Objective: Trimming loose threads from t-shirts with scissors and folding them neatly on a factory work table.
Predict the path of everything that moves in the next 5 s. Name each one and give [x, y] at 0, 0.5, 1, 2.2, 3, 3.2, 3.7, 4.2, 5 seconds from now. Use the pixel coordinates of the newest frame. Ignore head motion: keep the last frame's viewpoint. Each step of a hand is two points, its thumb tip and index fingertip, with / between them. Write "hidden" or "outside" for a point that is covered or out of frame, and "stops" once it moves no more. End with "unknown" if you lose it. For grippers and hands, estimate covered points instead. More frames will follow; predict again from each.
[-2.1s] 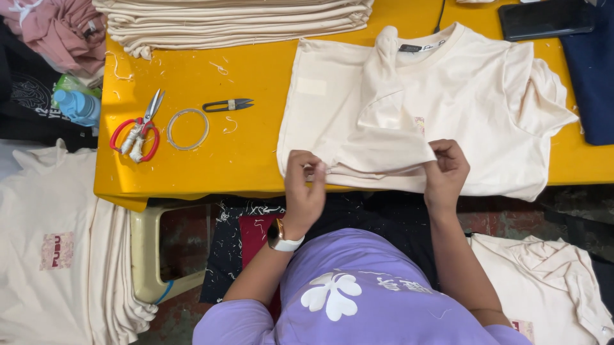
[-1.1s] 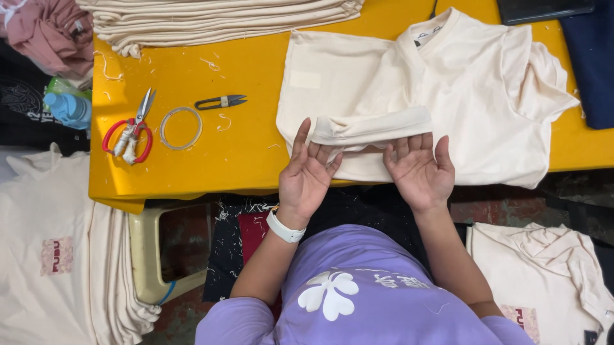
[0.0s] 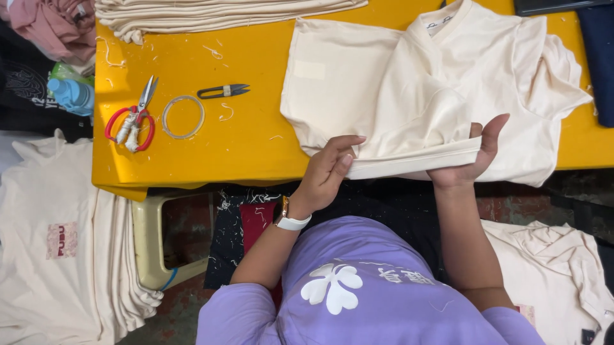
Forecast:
cream t-shirt: [432, 98] [436, 98] [423, 100] [443, 94] stops
red-handled scissors: [135, 117] [135, 117] [135, 117] [352, 118] [313, 104] [311, 129] [313, 136] [329, 152] [341, 155]
left hand: [350, 158]/[361, 140] [368, 173]/[382, 158] [336, 160]/[355, 140] [350, 131]/[344, 115] [317, 121]/[314, 100] [298, 143]/[307, 117] [314, 161]/[309, 134] [322, 179]/[324, 144] [331, 182]/[336, 157]
right hand: [502, 119]/[475, 155] [475, 97]/[436, 91] [435, 110]/[446, 90] [365, 129]/[381, 100] [366, 122]/[381, 88] [365, 125]/[381, 88] [365, 126]/[387, 87] [365, 129]/[390, 90] [369, 131]/[392, 96]

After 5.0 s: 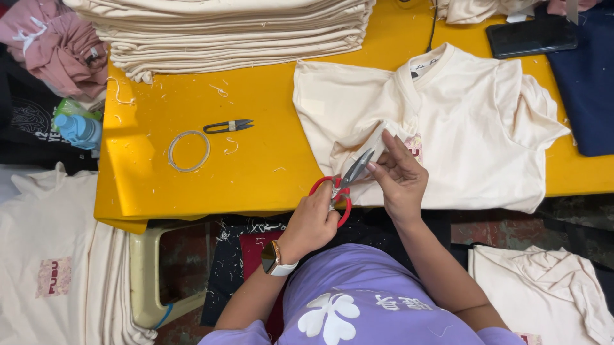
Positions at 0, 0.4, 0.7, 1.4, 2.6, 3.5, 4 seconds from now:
red-handled scissors: [341, 188] [342, 188] [344, 194] [348, 195] [339, 176] [343, 162] [315, 160]
left hand: [332, 214]/[336, 190] [336, 212]/[340, 188] [337, 217]/[340, 194] [346, 218]/[347, 196] [360, 183]/[353, 166] [353, 174]/[347, 157] [329, 167]/[318, 154]
right hand: [367, 165]/[387, 134] [368, 168]/[386, 138] [373, 168]/[389, 143] [374, 170]/[392, 141] [375, 175]/[392, 134] [368, 174]/[390, 135] [369, 172]/[388, 135]

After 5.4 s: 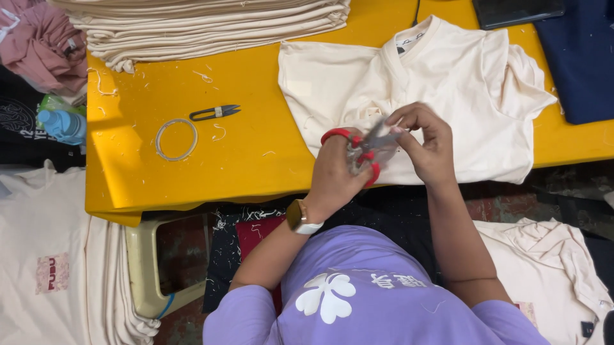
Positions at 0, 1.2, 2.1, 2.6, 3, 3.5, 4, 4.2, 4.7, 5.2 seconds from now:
red-handled scissors: [361, 150] [357, 144] [352, 147] [358, 159] [363, 163] [322, 153] [317, 172] [290, 163] [181, 168] [186, 162]
left hand: [374, 164]/[354, 140] [360, 155]/[354, 141] [356, 162]/[353, 144] [357, 167]/[351, 152] [360, 167]/[356, 155] [324, 169]/[315, 151] [306, 188]/[310, 173] [290, 179]/[286, 162] [232, 148]/[228, 141] [348, 138]/[352, 140]
right hand: [390, 128]/[396, 132] [390, 141]/[393, 144] [388, 149]/[392, 153] [388, 148]/[393, 152] [390, 146]/[394, 151] [394, 143]/[397, 147] [387, 148]/[392, 152] [388, 147]/[392, 151] [384, 124]/[385, 129] [397, 129]/[398, 136]

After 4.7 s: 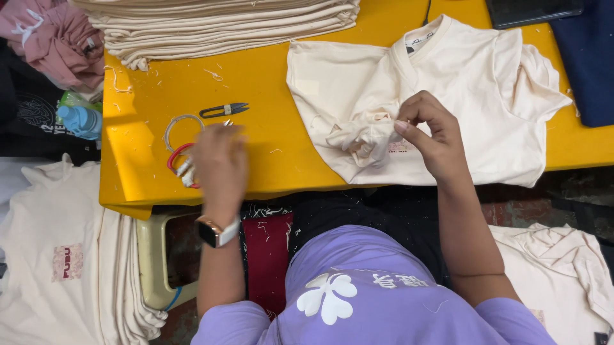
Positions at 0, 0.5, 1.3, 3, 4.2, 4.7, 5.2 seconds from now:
cream t-shirt: [429, 103] [429, 104] [433, 105] [402, 97] [395, 93] [399, 93] [386, 103]
red-handled scissors: [192, 161] [199, 150] stops
left hand: [242, 143]/[239, 136] [357, 135]/[361, 138] [356, 135]/[355, 131] outside [321, 169]/[332, 162] [338, 168]/[343, 158] [229, 147]/[216, 145]
right hand: [394, 122]/[396, 128] [407, 128]/[409, 135] [412, 129]/[411, 135] outside [387, 161]/[374, 149] [356, 164]/[352, 159] [522, 156]/[543, 151]

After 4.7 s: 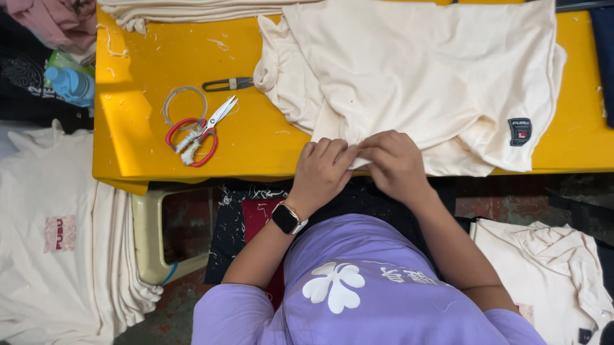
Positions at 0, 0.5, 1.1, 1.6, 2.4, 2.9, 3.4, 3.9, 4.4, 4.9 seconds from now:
cream t-shirt: [417, 84] [402, 95] [402, 91] [415, 88] [417, 94] [423, 106] [422, 103] [414, 113] [410, 87] [410, 82]
left hand: [345, 161]/[351, 151] [231, 131]/[217, 129] [206, 95]/[206, 77] [200, 108]/[206, 78] [248, 129]/[244, 84] [265, 141]/[294, 117] [297, 142]/[279, 111] [258, 137]/[251, 109] [189, 114]/[188, 112] [201, 145]/[189, 137]
right hand: [364, 158]/[360, 152] [537, 161]/[561, 157] [582, 174]/[579, 154] outside/[604, 145] unknown

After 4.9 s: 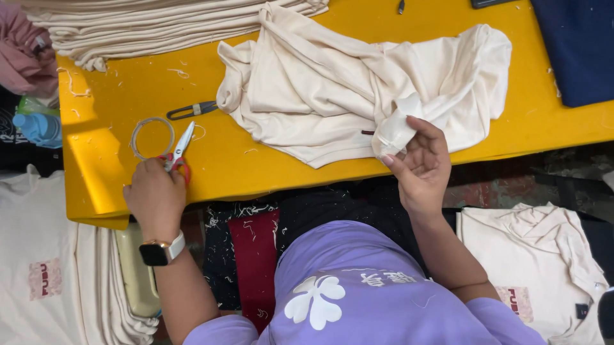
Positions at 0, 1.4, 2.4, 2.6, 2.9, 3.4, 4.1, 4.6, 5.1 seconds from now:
red-handled scissors: [175, 163] [344, 166] [355, 140] [329, 140] [321, 170] [327, 168] [323, 168] [312, 197] [295, 212]
left hand: [175, 174]/[162, 168] [349, 184]/[349, 157] [376, 154]/[362, 135] [346, 152]/[338, 133] [314, 178]/[324, 150] [324, 178]/[327, 161] [344, 180]/[333, 168] [327, 209]/[323, 195] [306, 225]/[304, 209]
right hand: [383, 156]/[413, 120] [393, 159]/[418, 123] [383, 162]/[400, 130] [381, 161]/[401, 124] [384, 159]/[406, 121] [381, 160]/[405, 124] [387, 156]/[404, 111] [376, 143]/[385, 105] [355, 136]/[359, 98]

